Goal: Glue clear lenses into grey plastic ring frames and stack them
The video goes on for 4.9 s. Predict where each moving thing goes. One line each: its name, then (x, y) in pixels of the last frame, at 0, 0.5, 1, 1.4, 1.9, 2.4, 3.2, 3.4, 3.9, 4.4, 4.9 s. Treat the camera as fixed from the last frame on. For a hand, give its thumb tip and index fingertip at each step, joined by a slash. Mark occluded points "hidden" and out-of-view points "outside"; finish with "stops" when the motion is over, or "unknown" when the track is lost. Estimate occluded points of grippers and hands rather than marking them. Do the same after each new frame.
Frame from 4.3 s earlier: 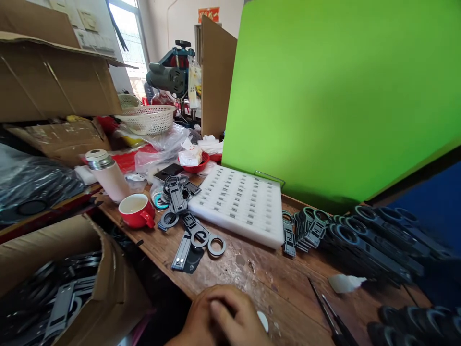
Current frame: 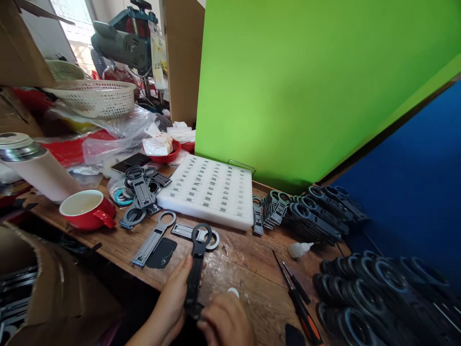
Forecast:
dark grey folding ring stand: (196, 271) (216, 262) (213, 260) (203, 268) (208, 280) (177, 265) (192, 261) (189, 265) (226, 308) (220, 275) (225, 284)
light grey plastic ring frame: (190, 234) (190, 234) (190, 234) (190, 234) (190, 234) (190, 234) (194, 235) (204, 237) (196, 247) stops
left hand: (194, 251)/(201, 255) (215, 277)/(217, 257) (212, 272)/(213, 256) (202, 258)/(210, 254) (202, 267)/(207, 261) (181, 241)/(190, 245) (188, 279)/(191, 258) (182, 275)/(190, 257) (220, 288)/(232, 312) (218, 274)/(230, 270) (222, 288)/(234, 287)
right hand: (203, 317)/(201, 315) (225, 267)/(226, 269) (213, 277)/(209, 291) (215, 276)/(212, 285) (210, 290)/(216, 261) (204, 322)/(202, 320) (213, 251)/(210, 244) (221, 245)/(218, 243) (242, 270)/(236, 278) (224, 300)/(222, 286) (223, 302)/(221, 294)

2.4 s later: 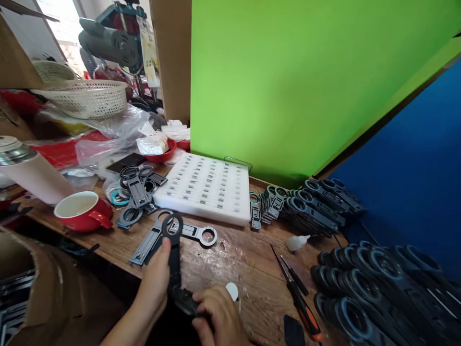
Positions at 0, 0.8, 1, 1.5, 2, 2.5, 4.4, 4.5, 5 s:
dark grey folding ring stand: (174, 261) (191, 257) (188, 261) (224, 301) (218, 270) (223, 278) (186, 262) (188, 260) (178, 256)
light grey plastic ring frame: (193, 233) (192, 232) (202, 233) (199, 242) stops
orange and black screwdriver: (296, 293) (296, 293) (296, 293) (296, 293) (296, 293) (296, 293) (205, 345) (207, 336) (204, 330)
left hand: (178, 238)/(187, 241) (185, 274)/(189, 254) (180, 271)/(188, 253) (218, 282)/(230, 305) (215, 269)/(227, 265) (218, 282)/(231, 281) (185, 277)/(185, 248) (186, 274)/(184, 250) (180, 264)/(178, 246)
right hand: (201, 316)/(200, 313) (211, 247)/(208, 240) (219, 240)/(216, 239) (238, 263)/(233, 272) (221, 294)/(219, 280) (221, 296)/(219, 288) outside (217, 342)/(200, 335) (207, 342)/(191, 327)

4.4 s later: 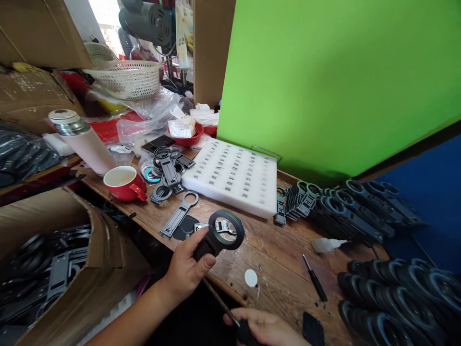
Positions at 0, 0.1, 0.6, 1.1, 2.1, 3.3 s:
dark grey folding ring stand: (213, 242) (214, 241) (204, 235) (213, 229) (224, 249) (232, 250)
orange and black screwdriver: (235, 320) (236, 313) (234, 307) (244, 306) (310, 258) (310, 258)
left hand: (215, 256)/(214, 229) (214, 253)/(212, 231) (208, 243)/(205, 227) (217, 236)/(212, 223) (228, 244)/(226, 248) (224, 259)/(228, 238)
right hand: (249, 326)/(224, 321) (243, 320)/(224, 309) (233, 317)/(216, 300) (241, 312)/(224, 301) (242, 303)/(237, 296) (275, 311)/(277, 304)

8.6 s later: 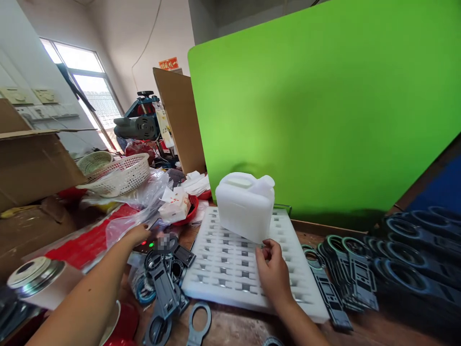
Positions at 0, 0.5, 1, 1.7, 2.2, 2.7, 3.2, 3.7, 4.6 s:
black smartphone: (146, 240) (147, 230) (149, 238) (223, 305) (220, 272) stops
left hand: (157, 219)/(154, 219) (151, 216)/(148, 214) (138, 225)/(151, 227) (214, 280)/(220, 280) (213, 250)/(217, 251) outside outside outside outside
right hand: (259, 247)/(263, 242) (255, 246)/(257, 241) (238, 265)/(234, 256) (254, 297)/(249, 281) outside outside outside outside outside

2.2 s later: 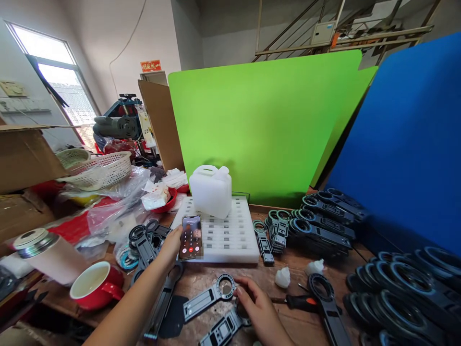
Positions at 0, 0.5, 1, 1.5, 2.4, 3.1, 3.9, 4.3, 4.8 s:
left hand: (186, 222)/(190, 224) (200, 322)/(206, 312) (206, 315)/(208, 302) (217, 331)/(220, 318) (217, 342)/(222, 312) (212, 339)/(218, 312) (198, 296)/(198, 280) (201, 299)/(199, 280) (205, 301)/(205, 282)
right hand: (237, 285)/(231, 279) (270, 323)/(264, 317) (269, 322)/(262, 315) outside/(260, 334) (259, 336)/(255, 324) stops

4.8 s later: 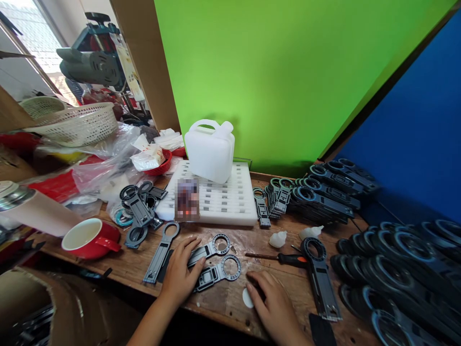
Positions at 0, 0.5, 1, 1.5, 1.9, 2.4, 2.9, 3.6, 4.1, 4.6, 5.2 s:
dark grey folding ring stand: (215, 275) (215, 275) (215, 275) (216, 273) (217, 275) (222, 282) (224, 278) (223, 273) (229, 278) (220, 276) (216, 279)
left hand: (201, 256)/(200, 240) (206, 261)/(207, 243) (204, 262)/(208, 245) (208, 274)/(210, 262) (212, 285)/(213, 266) (223, 275)/(226, 266) (216, 270)/(223, 264) (223, 288)/(227, 265) (227, 292)/(233, 273) (215, 275)/(224, 268) (213, 271)/(221, 265)
right hand: (250, 283)/(246, 276) (250, 284)/(246, 278) (250, 283)/(246, 278) (250, 284)/(246, 278) (250, 283)/(246, 277) (243, 297)/(236, 277) (231, 298)/(228, 294) (229, 301)/(228, 306) (231, 301)/(216, 305) (234, 293)/(230, 299) (228, 327)/(228, 322)

